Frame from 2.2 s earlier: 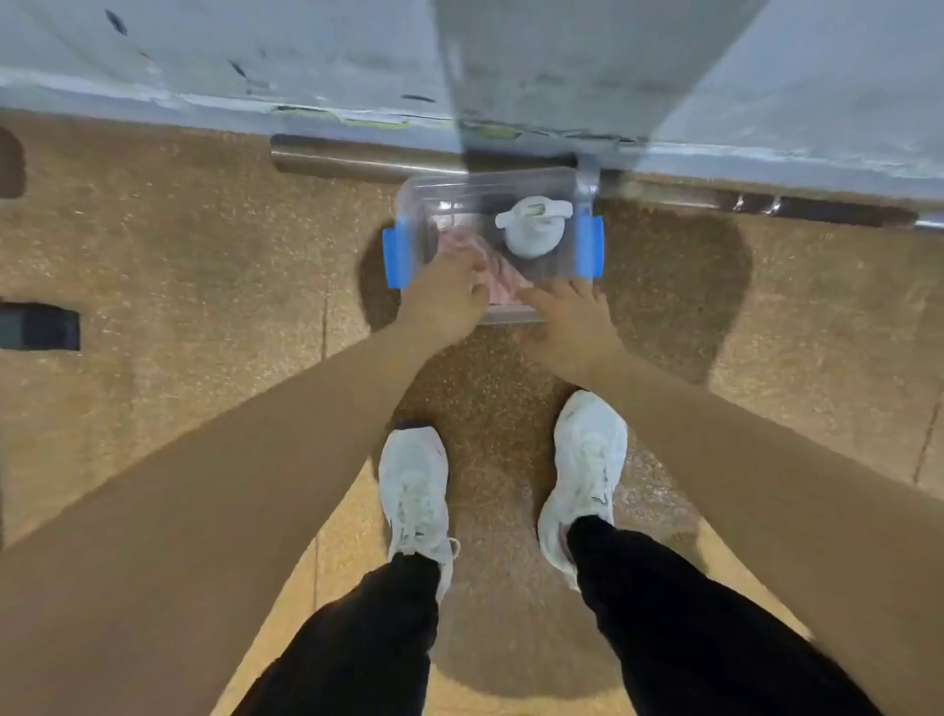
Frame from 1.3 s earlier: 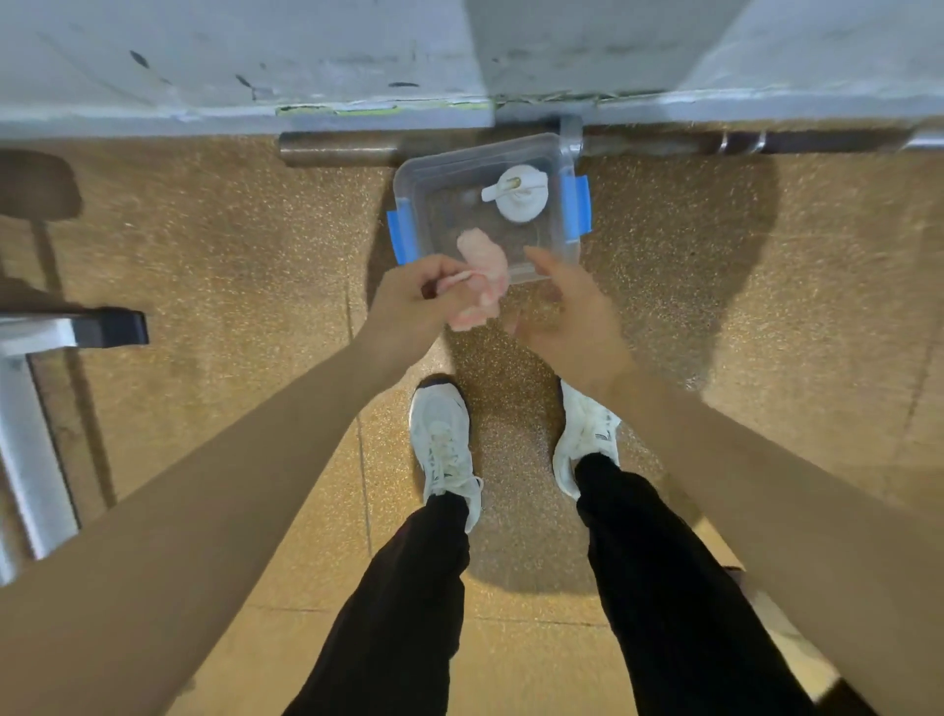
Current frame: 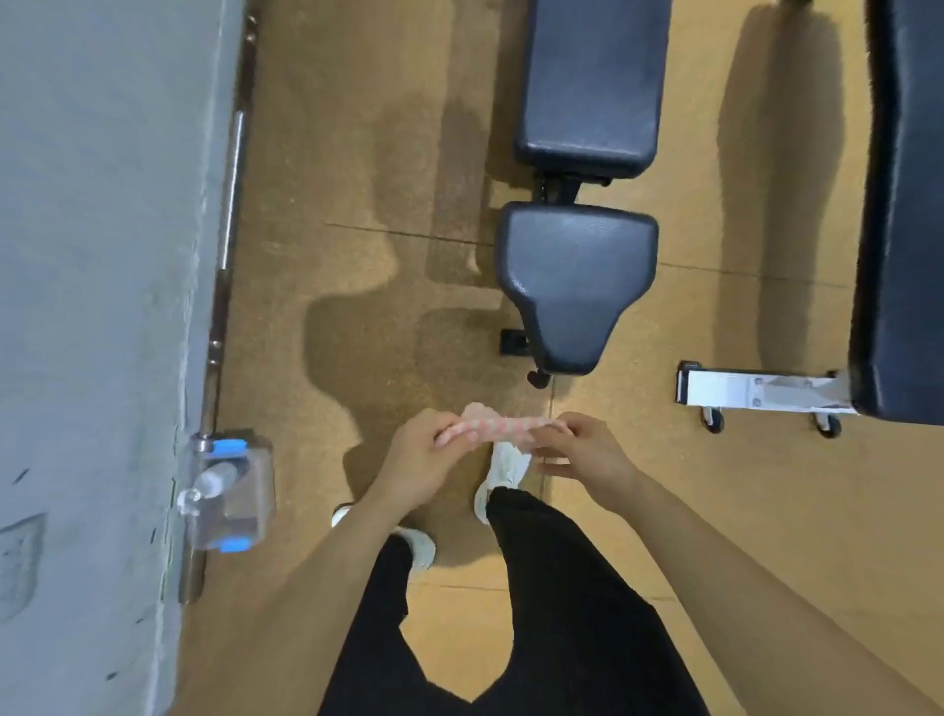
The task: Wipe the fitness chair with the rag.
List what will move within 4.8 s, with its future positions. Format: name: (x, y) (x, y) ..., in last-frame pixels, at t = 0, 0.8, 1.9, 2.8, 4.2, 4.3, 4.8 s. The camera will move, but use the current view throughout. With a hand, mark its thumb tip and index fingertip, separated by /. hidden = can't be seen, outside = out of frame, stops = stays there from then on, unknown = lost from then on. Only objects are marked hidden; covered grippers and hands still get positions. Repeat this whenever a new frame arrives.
pink and white striped rag: (491, 427) (526, 271) (560, 250) (563, 297) (601, 237) (609, 234) (634, 238)
left hand: (472, 433)/(472, 444) (510, 223)/(512, 226) (503, 221)/(520, 206) (512, 246)/(528, 208) (517, 229)/(527, 204) (522, 231)/(532, 201) (526, 235)/(537, 202)
right hand: (532, 426)/(537, 438) (558, 303)/(559, 310) (535, 229)/(556, 213) (525, 278)/(560, 268) (559, 212)/(576, 216) (568, 209)/(584, 221) (638, 224)/(649, 239)

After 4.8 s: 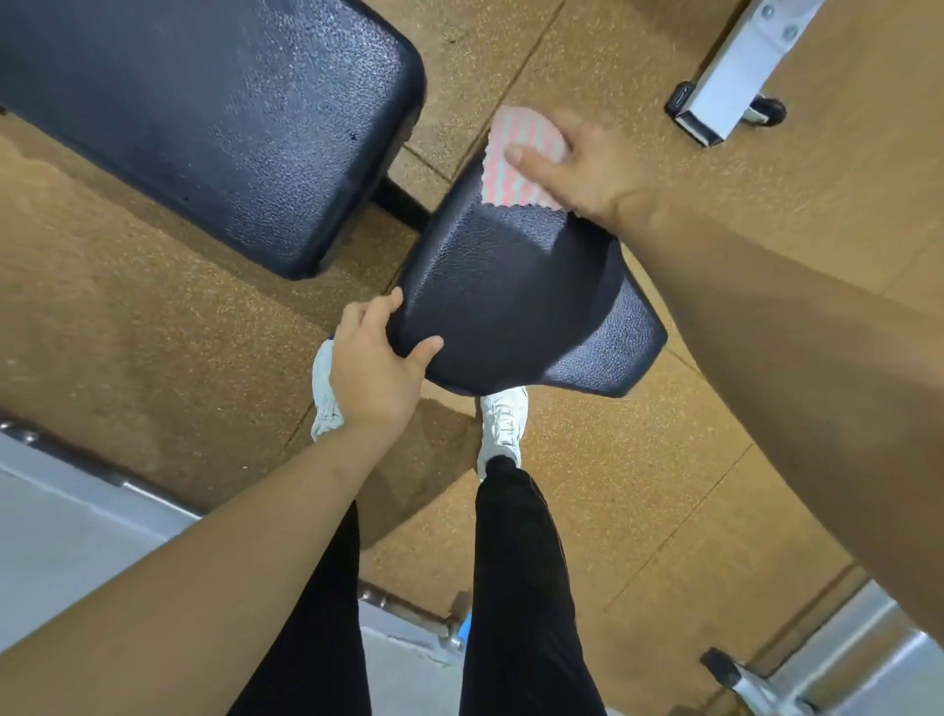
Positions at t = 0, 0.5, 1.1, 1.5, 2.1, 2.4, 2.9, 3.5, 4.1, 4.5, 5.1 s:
pink and white striped rag: (524, 159) (607, 299) (602, 372) (597, 371) (536, 369) (455, 360) (417, 348) (385, 307) (437, 207) (403, 225) (132, 60)
left hand: (437, 337)/(394, 287) (440, 338)/(397, 294) (439, 357)/(393, 308) (575, 383)/(567, 403) (493, 360)/(509, 372) (405, 331)/(415, 353) (366, 340)/(375, 321) (378, 333)/(379, 303) (440, 275)/(425, 230) (330, 277)/(343, 271) (52, 134)/(58, 122)
right hand: (513, 151)/(534, 126) (600, 304)/(634, 254) (597, 382)/(635, 379) (625, 379)/(616, 378) (546, 375)/(540, 376) (466, 371)/(474, 379) (407, 397)/(409, 383) (384, 338)/(389, 293) (455, 198)/(462, 190) (419, 246)/(426, 265) (191, 126)/(218, 134)

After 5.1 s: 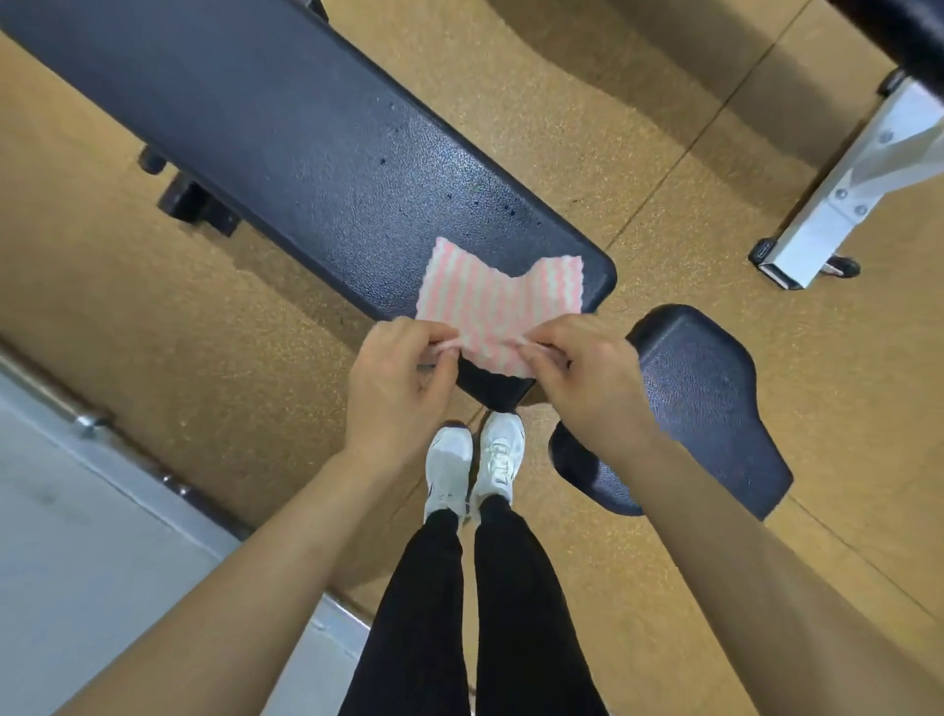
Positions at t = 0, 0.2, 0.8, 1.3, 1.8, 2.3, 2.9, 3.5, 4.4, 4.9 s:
pink and white striped rag: (499, 309) (486, 333) (550, 277) (536, 280) (465, 299) (473, 207) (398, 238) (370, 181) (355, 119) (318, 154)
left hand: (445, 349)/(446, 340) (436, 389)/(445, 364) (503, 295)/(508, 249) (349, 251)/(333, 200) (345, 247)/(333, 194) (340, 248)/(332, 194) (267, 171)/(239, 77) (264, 169)/(248, 74) (242, 163)/(243, 75) (166, 117)/(173, 49)
right hand: (526, 348)/(532, 348) (492, 394)/(502, 381) (524, 295)/(535, 245) (472, 292)/(507, 237) (406, 336)/(408, 288) (420, 185)/(455, 143) (334, 282)/(345, 226) (308, 188)/(333, 142) (303, 95)/(331, 52) (255, 156)/(285, 110)

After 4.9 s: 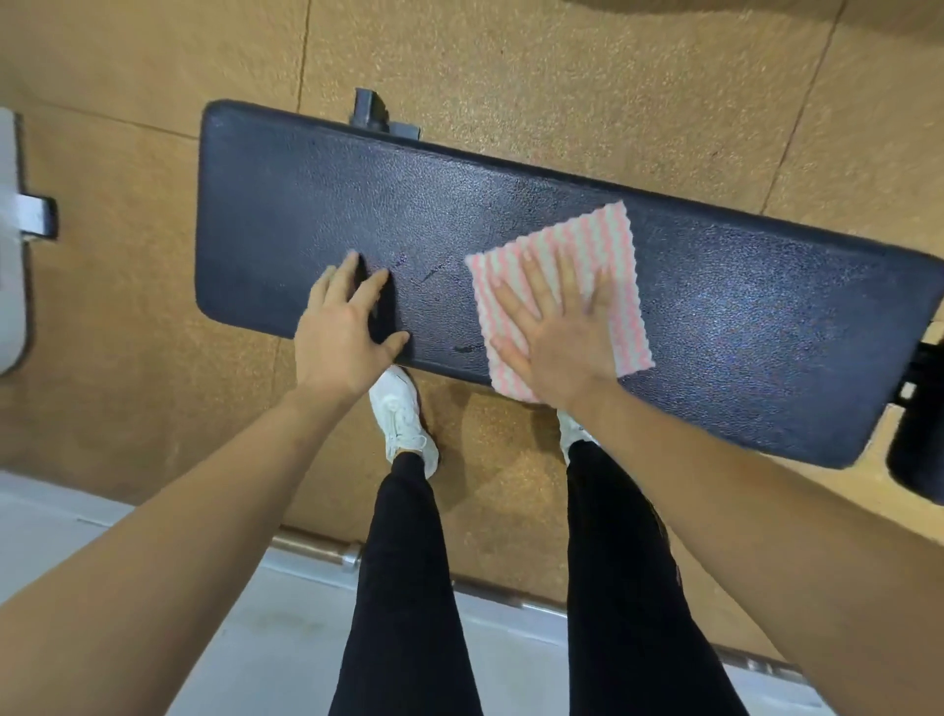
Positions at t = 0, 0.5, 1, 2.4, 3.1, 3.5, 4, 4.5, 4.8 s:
pink and white striped rag: (561, 304) (497, 264) (468, 229) (425, 304) (304, 170) (296, 233) (233, 258) (228, 196) (251, 165)
left hand: (403, 338)/(378, 270) (392, 330)/(338, 237) (335, 322)/(272, 233) (280, 327)/(244, 283) (251, 325)/(204, 281) (223, 318)/(202, 282) (173, 309)/(181, 300) (203, 223)/(195, 192) (220, 141)/(218, 114)
right hand: (500, 335)/(505, 274) (442, 293)/(441, 235) (416, 242)/(416, 184) (393, 353)/(380, 298) (258, 178)/(248, 121) (272, 288)/(250, 228) (227, 328)/(194, 289) (200, 207)/(205, 170) (222, 134)/(218, 93)

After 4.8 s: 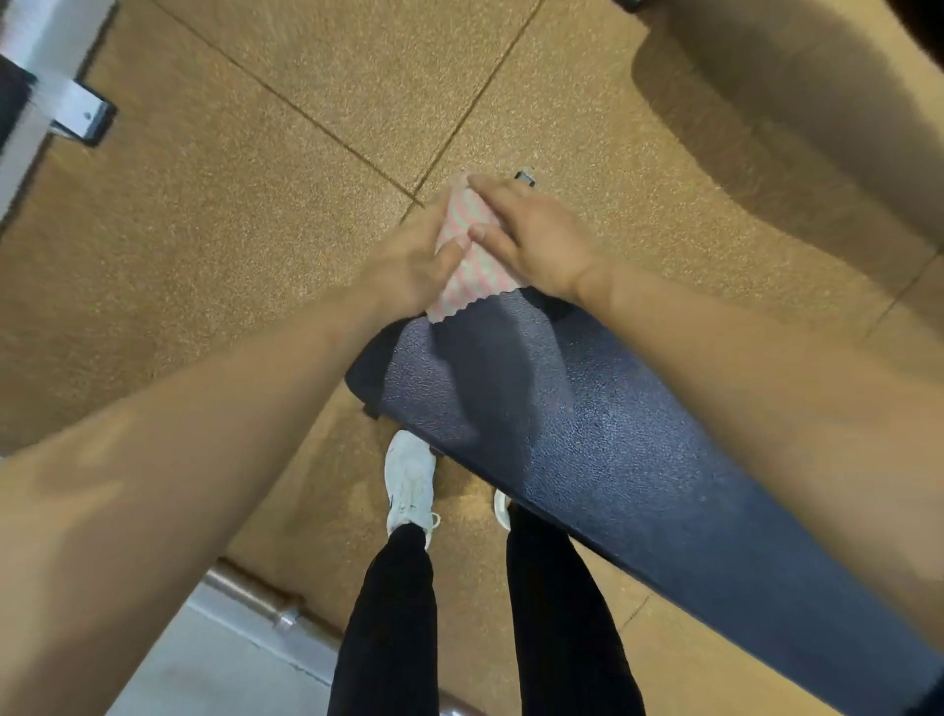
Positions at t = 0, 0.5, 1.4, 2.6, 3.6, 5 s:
pink and white striped rag: (474, 258) (565, 292) (764, 435) outside (905, 706) (849, 697)
left hand: (471, 235)/(454, 188) (591, 261)/(578, 245) (787, 413)/(764, 390) outside outside (819, 684)/(787, 677)
right hand: (473, 227)/(475, 177) (596, 293)/(582, 287) (814, 435)/(797, 448) outside outside (859, 706)/(853, 687)

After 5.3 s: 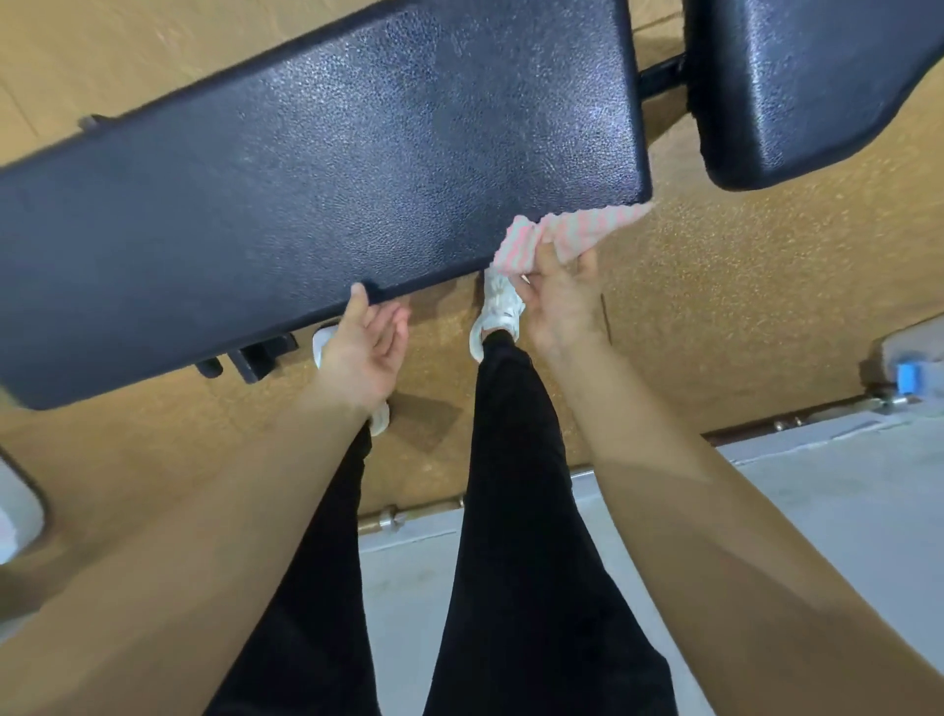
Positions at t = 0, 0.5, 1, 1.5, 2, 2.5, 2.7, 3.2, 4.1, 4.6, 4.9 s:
pink and white striped rag: (562, 236) (433, 282) (350, 309) (289, 330) (198, 368) (79, 404) (69, 408) (158, 350) (42, 381) (39, 422) outside
left hand: (364, 283)/(395, 303) (328, 301)/(349, 330) (197, 374)/(168, 318) (187, 385)/(169, 320) (29, 387)/(36, 337) outside/(2, 373) outside outside outside outside outside
right hand: (531, 240)/(546, 228) (403, 285)/(429, 269) (315, 313)/(353, 296) (253, 334)/(285, 320) (160, 366)/(186, 354) (36, 402)/(81, 390) (33, 409)/(78, 395) (148, 361)/(174, 335) (54, 399)/outside (53, 439)/(50, 420) outside

